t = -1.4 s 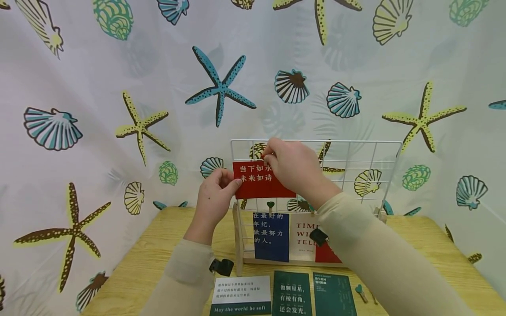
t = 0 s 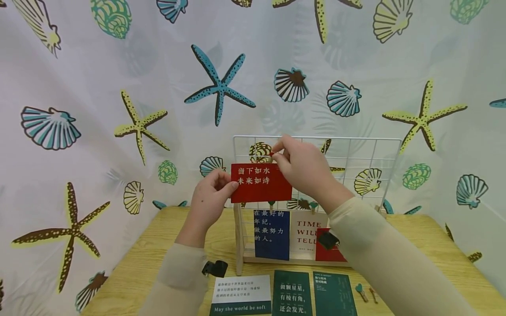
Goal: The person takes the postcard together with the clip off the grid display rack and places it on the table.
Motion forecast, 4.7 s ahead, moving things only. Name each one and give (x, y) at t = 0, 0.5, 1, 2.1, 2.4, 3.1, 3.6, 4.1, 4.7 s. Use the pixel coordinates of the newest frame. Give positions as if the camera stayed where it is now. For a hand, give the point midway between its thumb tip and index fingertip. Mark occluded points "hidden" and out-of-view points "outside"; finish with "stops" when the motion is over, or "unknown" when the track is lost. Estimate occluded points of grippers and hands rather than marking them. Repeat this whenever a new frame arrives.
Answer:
red postcard with Chinese text: (262, 183) (256, 190) (249, 201) (239, 214) (234, 218) (219, 219) (207, 221) (205, 226) (204, 233)
red heart wooden clip: (273, 156) (278, 167) (289, 178) (307, 194) (311, 199) (325, 211) (330, 222) (337, 237) (351, 254)
left hand: (224, 179) (219, 185) (214, 194) (205, 204) (201, 205) (185, 206) (175, 209) (175, 215) (175, 222)
right hand: (258, 155) (264, 164) (274, 174) (289, 189) (292, 194) (305, 203) (309, 214) (317, 225) (329, 240)

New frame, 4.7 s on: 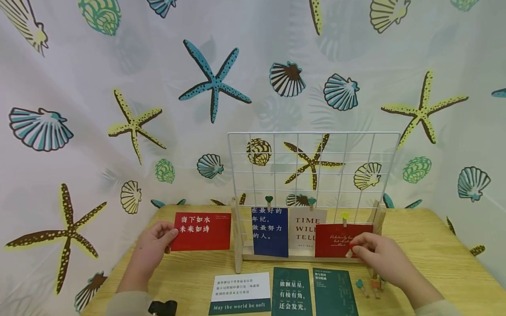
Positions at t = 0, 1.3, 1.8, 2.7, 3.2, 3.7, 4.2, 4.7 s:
red postcard with Chinese text: (202, 232) (212, 246) (213, 248) (219, 254) stops
red heart wooden clip: (350, 251) (396, 269) (400, 284) (399, 288) stops
left hand: (172, 221) (182, 232) (180, 234) (180, 234) (181, 232) (186, 224) (193, 219) (221, 223)
right hand: (327, 237) (367, 255) (371, 268) (368, 267) (368, 265) (367, 259) (364, 250) (353, 244)

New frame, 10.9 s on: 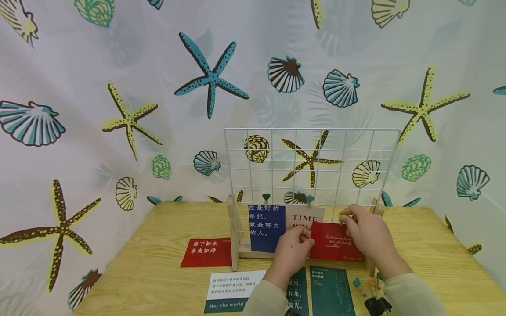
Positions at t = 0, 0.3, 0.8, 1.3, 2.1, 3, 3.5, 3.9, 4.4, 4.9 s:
red postcard with cursive script: (338, 241) (338, 241) (338, 242) (339, 243) (340, 246) (345, 256) (346, 259) (347, 268) (334, 272) (324, 278)
yellow heart wooden clip: (342, 219) (342, 219) (342, 218) (343, 219) (351, 220) (360, 224) (363, 228) (371, 232) (380, 240) (390, 249)
left hand: (294, 230) (294, 231) (294, 231) (294, 232) (295, 233) (299, 240) (298, 242) (298, 248) (287, 250) (277, 256)
right hand: (320, 211) (320, 211) (320, 210) (321, 209) (327, 210) (335, 213) (338, 217) (345, 222) (354, 230) (362, 238)

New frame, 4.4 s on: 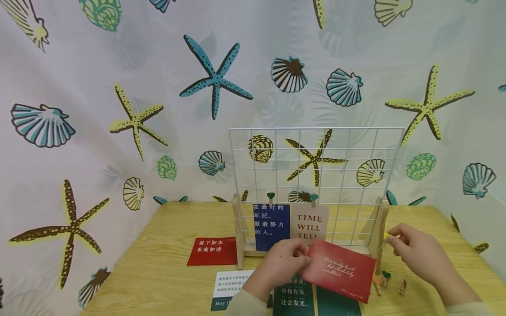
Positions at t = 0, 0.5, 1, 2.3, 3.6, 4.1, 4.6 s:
red postcard with cursive script: (339, 270) (329, 276) (310, 285) (304, 314) hidden hidden hidden
yellow heart wooden clip: (385, 239) (395, 247) (405, 258) (409, 276) stops
left hand: (292, 249) (282, 255) (266, 265) (274, 301) (268, 308) (267, 282) (269, 256)
right hand: (358, 228) (367, 236) (375, 246) (380, 260) (377, 258) (376, 255) (375, 252)

